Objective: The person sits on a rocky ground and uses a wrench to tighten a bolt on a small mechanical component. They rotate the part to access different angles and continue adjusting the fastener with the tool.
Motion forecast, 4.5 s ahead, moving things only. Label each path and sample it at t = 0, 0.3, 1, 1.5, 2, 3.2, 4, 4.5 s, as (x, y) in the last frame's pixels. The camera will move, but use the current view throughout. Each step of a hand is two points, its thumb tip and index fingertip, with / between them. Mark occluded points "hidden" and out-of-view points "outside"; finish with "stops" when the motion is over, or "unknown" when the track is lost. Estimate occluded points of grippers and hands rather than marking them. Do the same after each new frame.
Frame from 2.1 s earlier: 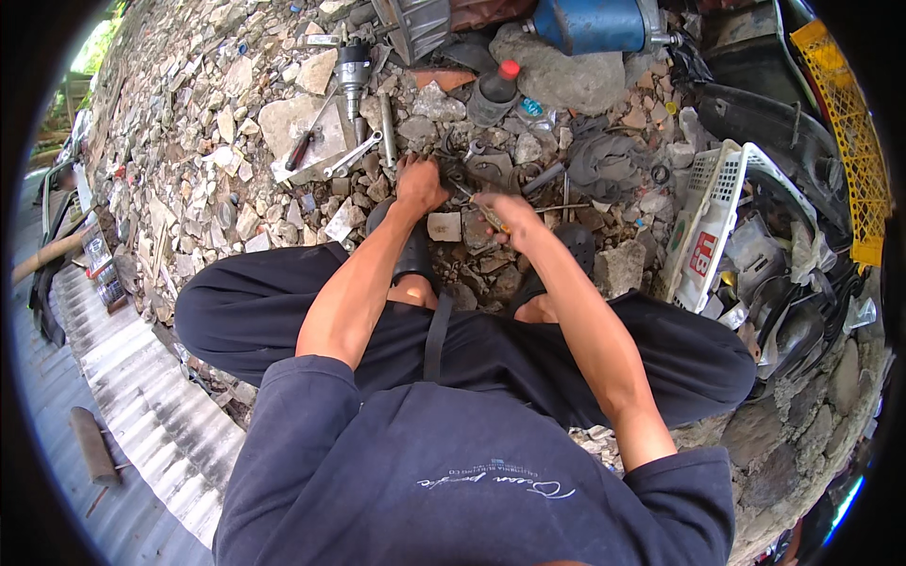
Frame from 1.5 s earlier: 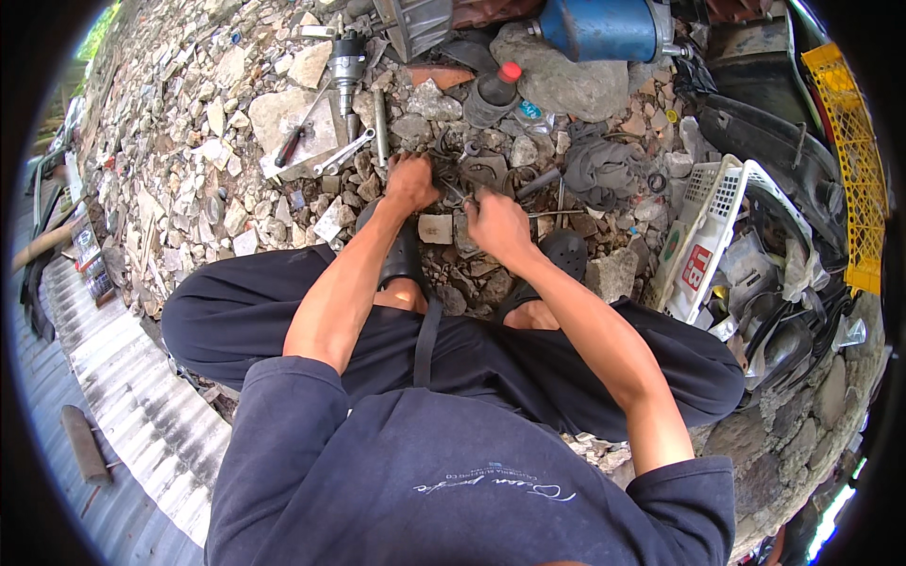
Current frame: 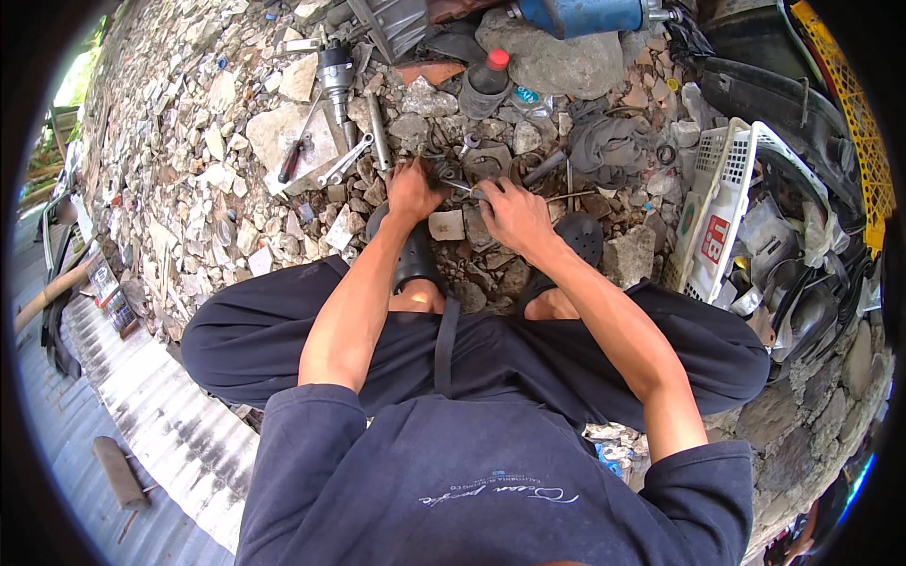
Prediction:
left hand: (450, 192)/(425, 170) (441, 185)/(425, 169) (433, 184)/(426, 169) (435, 187)/(426, 170) (438, 198)/(418, 162) stops
right hand: (488, 205)/(486, 186) (489, 206)/(488, 185) (478, 206)/(481, 194) (483, 218)/(485, 200) (477, 191)/(477, 199) (480, 215)/(482, 199) (478, 204)/(481, 203) (490, 208)/(481, 193)

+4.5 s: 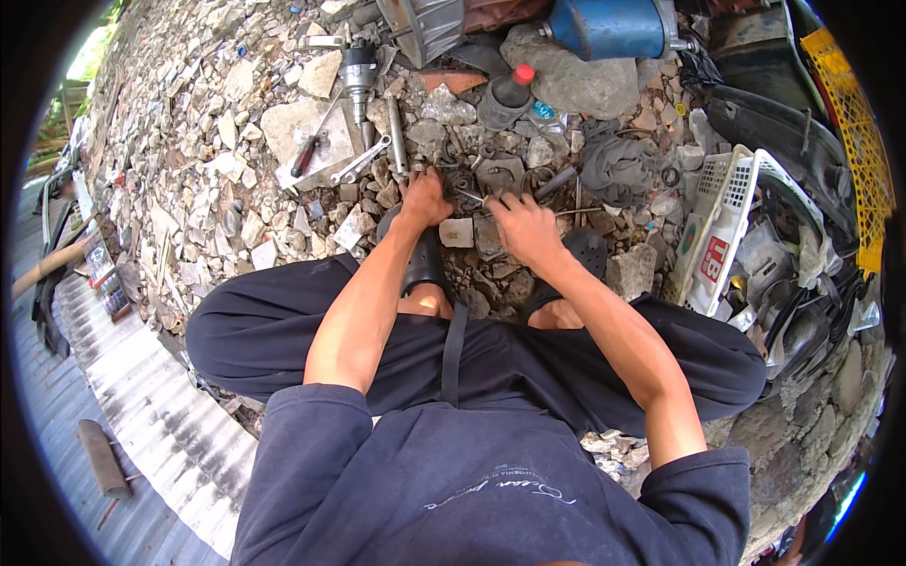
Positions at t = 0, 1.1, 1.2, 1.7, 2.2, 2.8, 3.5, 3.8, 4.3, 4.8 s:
left hand: (455, 205)/(429, 171) (457, 204)/(431, 175) (456, 205)/(432, 176) (455, 205)/(427, 172) (454, 208)/(430, 176) (455, 204)/(440, 182) (454, 203)/(440, 179) (456, 202)/(440, 176) stops
right hand: (503, 218)/(495, 203) (492, 198)/(504, 200) (490, 219)/(502, 203) (486, 204)/(495, 203) (491, 221)/(484, 205) (501, 219)/(492, 201) (488, 217)/(487, 196) (494, 189)/(494, 194) (490, 206)/(495, 200) (486, 221)/(490, 212)

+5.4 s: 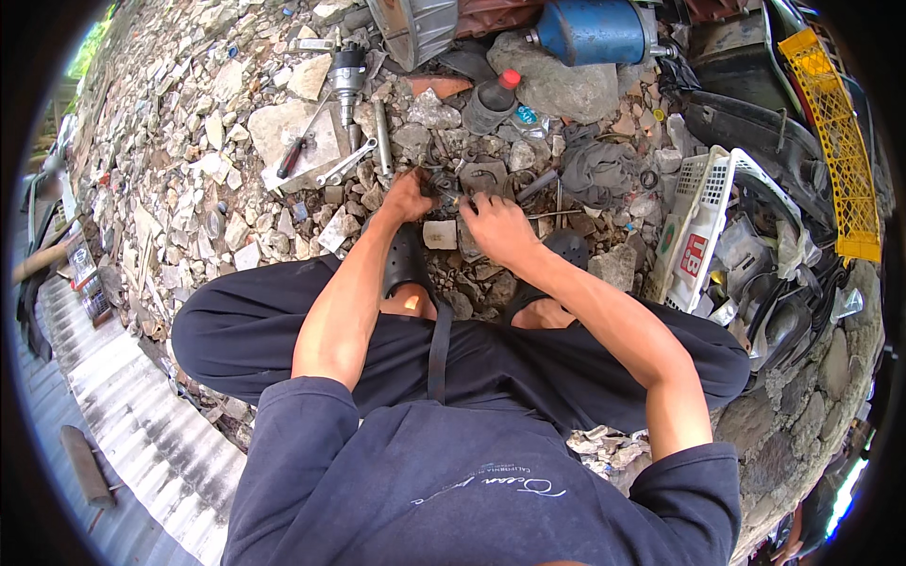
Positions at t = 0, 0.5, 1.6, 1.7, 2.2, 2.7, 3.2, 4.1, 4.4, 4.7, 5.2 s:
right hand: (477, 225)/(471, 206) (464, 203)/(479, 207) (472, 216)/(467, 202) (467, 209)/(471, 197) (476, 217)/(467, 200) (467, 215)/(476, 194) (466, 209)/(478, 195) (460, 207)/(484, 221) (467, 225)/(477, 212) (473, 220)/(476, 208) (482, 221)/(484, 220)

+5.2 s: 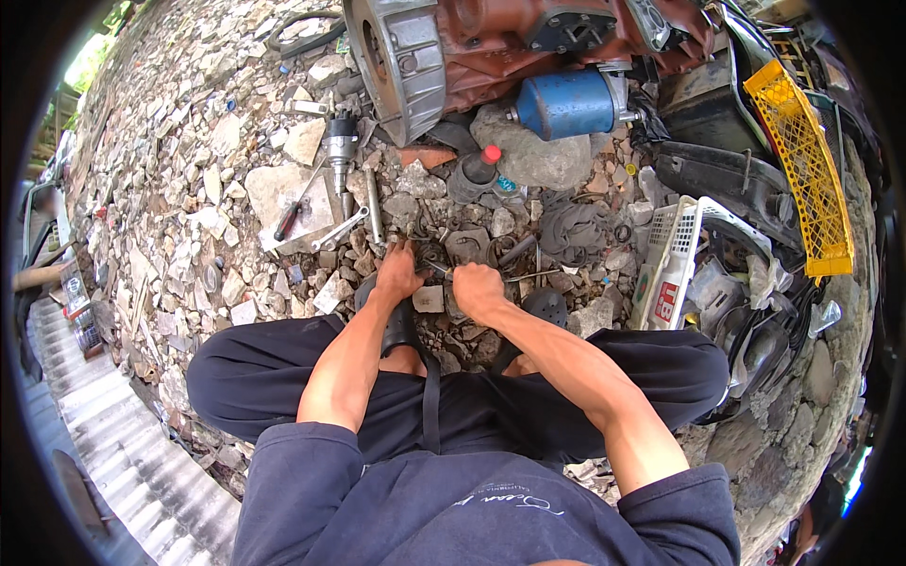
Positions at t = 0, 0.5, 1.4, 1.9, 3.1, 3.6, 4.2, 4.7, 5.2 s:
metal fuel pump with amber bowl: (425, 256) (424, 257) (418, 248) (452, 198) (349, 236) (329, 239) (364, 218) (379, 199) (404, 208)
screwdriver with black and yellow handle: (449, 273) (447, 275) (521, 239) (577, 236) (486, 253) (505, 258) (498, 273) (491, 286) (491, 286)
left hand: (428, 276)/(407, 240) (426, 275)/(408, 244) (426, 261)/(405, 244) (435, 204)/(437, 188) (336, 234)/(350, 232) (318, 229)/(329, 229) (347, 213)/(370, 212) (351, 187)/(378, 188) (384, 215)/(400, 203)
right hand: (466, 285)/(468, 284) (463, 293)/(468, 293) (503, 248)/(515, 238) (520, 208)/(515, 213) (480, 252)/(487, 255) (500, 265)/(510, 264) (486, 256)/(483, 241) (482, 258)/(472, 247) (489, 218)/(495, 214)

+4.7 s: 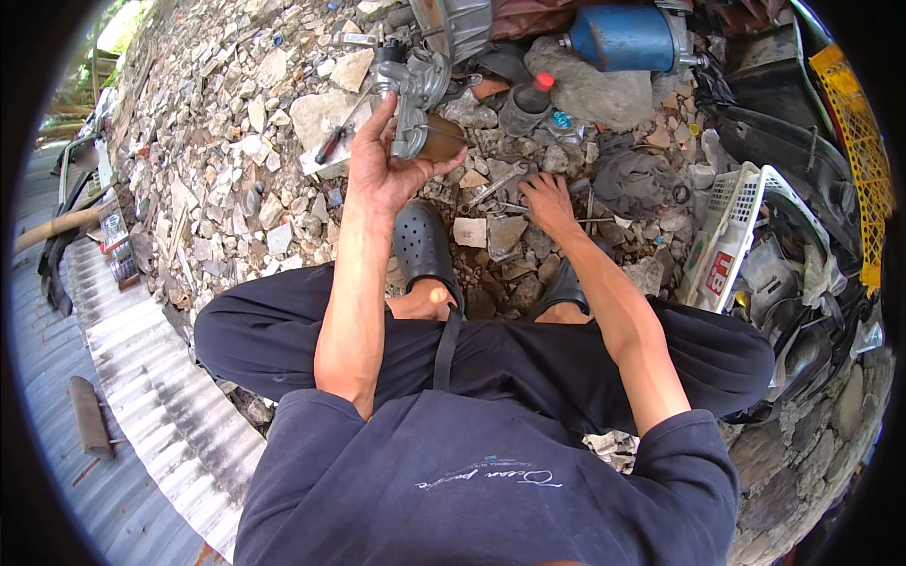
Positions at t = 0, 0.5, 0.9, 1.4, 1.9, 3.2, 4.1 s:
metal fuel pump with amber bowl: (420, 112) (442, 115) (473, 98) (465, 93) (506, 100) (473, 98) (473, 95)
small bent metal pipe fitting: hidden (551, 153) (627, 135) (644, 144) (560, 147) (547, 162) (549, 166)
left hand: (389, 96)/(421, 103) (419, 120)/(439, 111) (398, 86)/(482, 77) (387, 83)/(476, 82) (461, 87)/(502, 89) (486, 113)/(471, 119) (503, 116)/(466, 115)
right hand: (533, 198)/(523, 186) (542, 153)/(549, 151) (643, 132)/(626, 121) (667, 160)/(651, 114) (584, 162)/(580, 139) (547, 172)/(560, 155) (551, 185)/(552, 163)

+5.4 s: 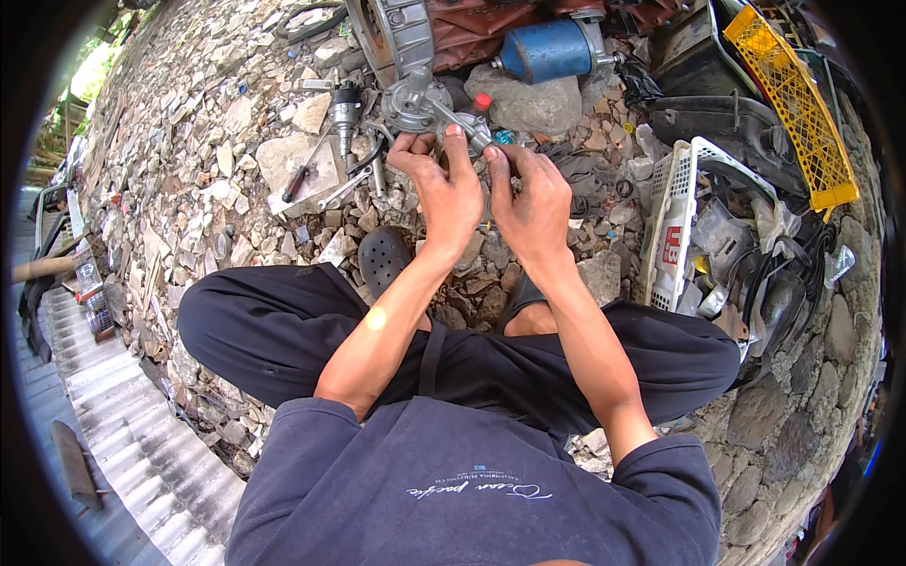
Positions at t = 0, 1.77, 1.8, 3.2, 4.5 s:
right hand: (488, 163)/(505, 150) (489, 158)/(501, 151) (491, 155)/(503, 151) (483, 161)/(502, 160) (485, 164)/(499, 167)

